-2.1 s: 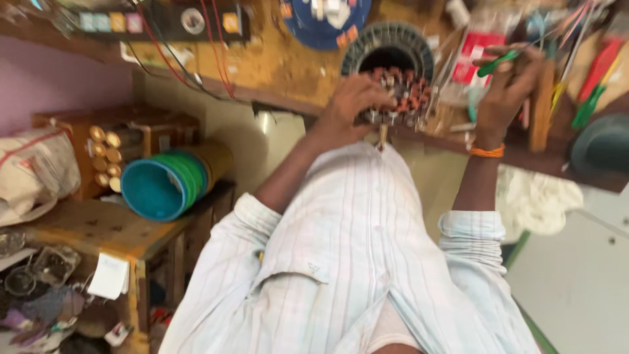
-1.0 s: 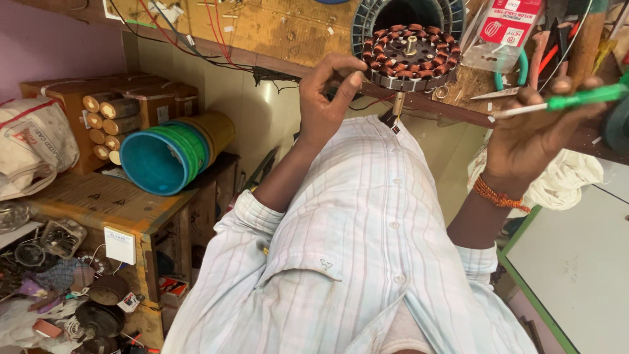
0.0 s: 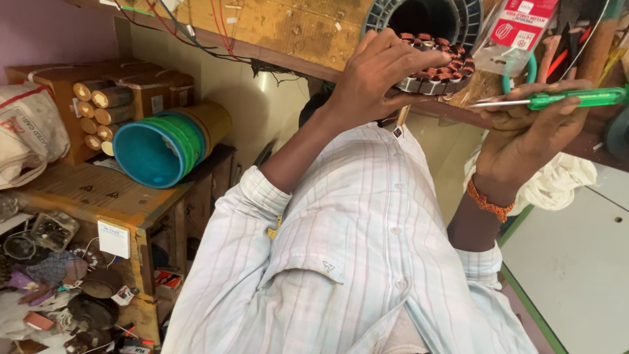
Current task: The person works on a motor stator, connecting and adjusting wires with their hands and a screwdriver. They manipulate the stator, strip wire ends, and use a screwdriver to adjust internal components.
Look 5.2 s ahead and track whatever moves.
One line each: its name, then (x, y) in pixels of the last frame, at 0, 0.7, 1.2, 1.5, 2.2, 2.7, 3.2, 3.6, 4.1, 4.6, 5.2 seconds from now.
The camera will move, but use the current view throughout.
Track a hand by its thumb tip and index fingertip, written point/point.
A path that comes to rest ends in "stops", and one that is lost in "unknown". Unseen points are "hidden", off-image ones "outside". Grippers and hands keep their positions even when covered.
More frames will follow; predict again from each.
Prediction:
motor stator with copper windings: (430, 67) (436, 67) (437, 65) (438, 65) (438, 65) (437, 64) (432, 63) (425, 65) (427, 69) (415, 64) (413, 57)
green-handled screwdriver: (550, 100) (529, 76) (522, 75) (516, 83) (511, 87) (508, 87) (503, 76) (516, 73) (505, 94) (501, 106) (493, 107)
left hand: (424, 102)/(441, 55) (427, 101)/(438, 64) (426, 99)/(437, 63) (426, 99)/(438, 64) (427, 97)/(438, 63) (426, 94)/(436, 61) (428, 92)/(434, 59) (395, 83)/(408, 47) (406, 87)/(421, 64) (399, 89)/(405, 31) (422, 107)/(371, 6)
right hand: (571, 107)/(554, 95) (542, 70)/(533, 70) (535, 63)/(525, 71) (534, 69)/(547, 46) (528, 77)/(524, 72) (524, 78)/(514, 80) (531, 77)/(512, 69) (555, 73)/(525, 56) (538, 98)/(507, 92) (527, 101)/(507, 98) (502, 96)/(492, 97)

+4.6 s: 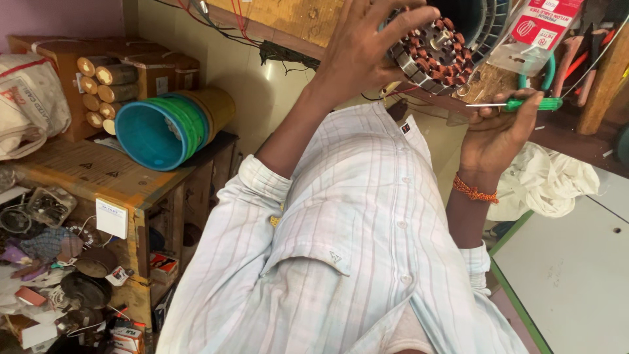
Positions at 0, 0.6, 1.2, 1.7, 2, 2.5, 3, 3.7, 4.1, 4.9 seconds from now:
motor stator with copper windings: (432, 53) (431, 47) (443, 53) (442, 21) (443, 24) (454, 60) (452, 51) stops
green-handled screwdriver: (515, 104) (508, 103) (514, 107) (506, 111) (511, 112) (511, 118) (524, 117) (549, 116) (535, 104) (536, 85)
left hand: (414, 79)/(426, 16) (436, 99)/outside (420, 119)/(448, 25) (437, 68)/outside (461, 54)/outside (418, 79)/(478, 37) (409, 76)/(446, 24) (411, 77)/(453, 50) (415, 79)/(454, 51) (415, 76)/(448, 57)
right hand: (542, 100)/(521, 96) (519, 92)/(508, 93) (534, 101)/(518, 91) (520, 105)/(503, 97) (495, 104)/(501, 99) (498, 115)/(508, 106) (523, 117)/(530, 104) (550, 122)/(561, 104) (526, 111)/(556, 86) (523, 84)/(546, 71)

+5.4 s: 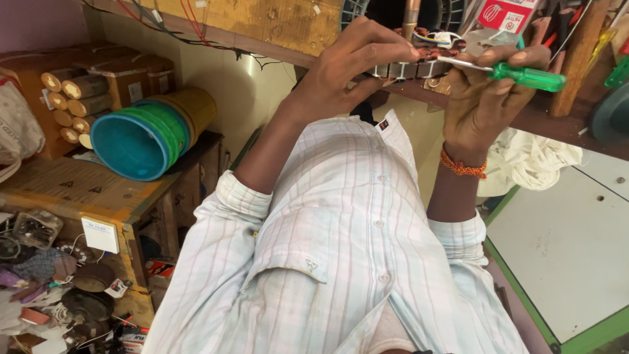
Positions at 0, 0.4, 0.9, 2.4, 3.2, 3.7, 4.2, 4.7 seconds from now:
motor stator with copper windings: (417, 54) (419, 56) (419, 56) (417, 27) (412, 53) (412, 51) (416, 44) (415, 53)
green-handled screwdriver: (503, 72) (520, 83) (516, 80) (529, 77) (523, 95) (496, 93) (475, 120) (476, 127)
left hand: (391, 79)/(413, 52) (395, 84)/(416, 54) (400, 87)/(422, 45) (423, 56)/(427, 2) (416, 84)/(430, 25) (415, 82)/(428, 34) (423, 74)/(435, 32) (421, 81)/(437, 41)
right hand: (508, 80)/(516, 57) (540, 91)/(528, 72) (536, 87)/(521, 71) (551, 77)/(536, 61) (532, 97)/(530, 76) (484, 90)/(499, 73) (437, 108)/(452, 88) (448, 114)/(464, 95)

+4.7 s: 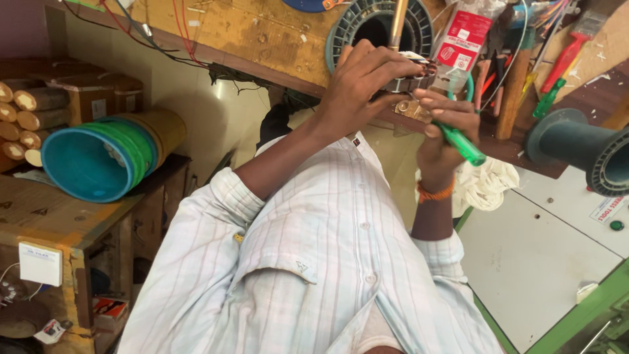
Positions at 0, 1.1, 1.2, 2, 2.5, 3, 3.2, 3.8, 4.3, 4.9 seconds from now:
motor stator with copper windings: (401, 75) (394, 103) (388, 110) (394, 110) (400, 107) (407, 104) (408, 106) (394, 103) stops
green-handled screwdriver: (452, 136) (440, 133) (432, 138) (427, 137) (436, 129) (437, 127) (440, 129) (432, 125) (429, 133) (430, 121)
left hand: (405, 99)/(419, 65) (362, 116)/(374, 80) (379, 129)/(382, 87) (389, 131)/(395, 101) (391, 136)/(398, 98) (386, 119)/(399, 86) (390, 120)/(397, 89) (370, 119)/(374, 87) (370, 127)/(376, 100) (381, 132)/(386, 103)
right hand: (430, 124)/(440, 110) (399, 121)/(424, 98) (403, 117)/(422, 99) (414, 105)/(420, 101) (414, 107)/(428, 93) (416, 104)/(430, 91) (420, 102)/(432, 90) (405, 103)/(426, 87) (414, 106)/(422, 100) (409, 105)/(419, 88)

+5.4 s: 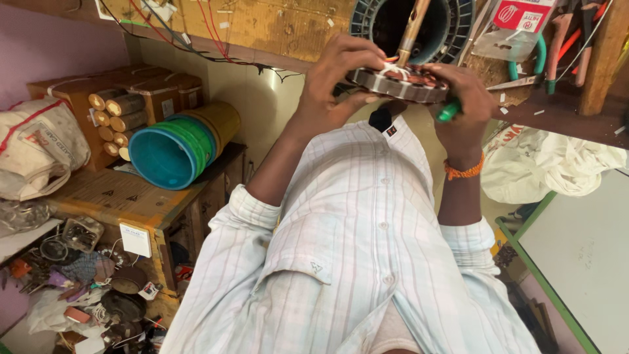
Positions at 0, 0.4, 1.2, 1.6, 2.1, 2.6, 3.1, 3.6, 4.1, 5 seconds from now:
motor stator with copper windings: (399, 81) (401, 76) (401, 86) (400, 87) (400, 88) (399, 88) (395, 82) (395, 81) (400, 83) (453, 50)
green-handled screwdriver: (449, 112) (452, 113) (442, 123) (445, 122) (447, 122) (446, 122) (440, 116) (442, 117) (445, 123) (507, 127)
left hand: (382, 98)/(380, 62) (376, 99)/(370, 55) (397, 120)/(400, 82) (394, 123)/(397, 93) (388, 115)/(397, 77) (389, 115)/(390, 77) (392, 107)/(384, 77) (389, 97)/(380, 69) (378, 92)/(386, 66) (472, 84)/(475, 13)
right hand: (420, 81)/(434, 63) (429, 90)/(444, 66) (426, 93)/(436, 73) (431, 91)/(435, 76) (435, 89)/(436, 73) (424, 90)/(434, 77) (418, 79)/(429, 68) (417, 82)/(432, 68) (407, 100)/(435, 83) (413, 102)/(434, 90)

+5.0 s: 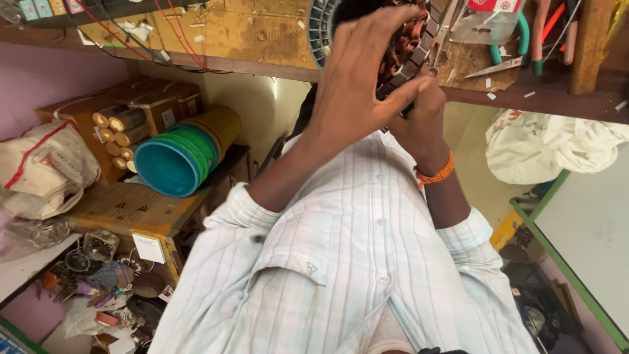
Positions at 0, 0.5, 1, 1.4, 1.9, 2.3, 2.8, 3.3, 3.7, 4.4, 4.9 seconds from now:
motor stator with copper windings: (408, 47) (386, 29) (383, 23) (365, 28) (360, 21) (357, 19) (364, 13) (368, 18) (368, 23) (370, 23) (364, 18)
green-handled screwdriver: (471, 119) (509, 119) (468, 78) (447, 94) (370, 66) (370, 59) (371, 54) (371, 49) (367, 53) outside outside
left hand: (423, 82)/(409, 14) (380, 76)/(383, 16) (380, 65)/(378, 7) (364, 67)/(362, 16) (357, 52)/(347, 3) (358, 53)/outside (362, 54)/outside (364, 55)/(359, 5) (365, 57)/(362, 8) (369, 20)/(355, 10) (373, 13)/(362, 8)
right hand: (384, 100)/(402, 87) (539, 114)/(496, 100) (446, 110)/(459, 43) (458, 73)/(426, 55) (376, 71)/(371, 52) (378, 65)/(371, 44) (376, 62)/(374, 41) (373, 57)/(373, 45) (368, 56)/(370, 47) outside outside

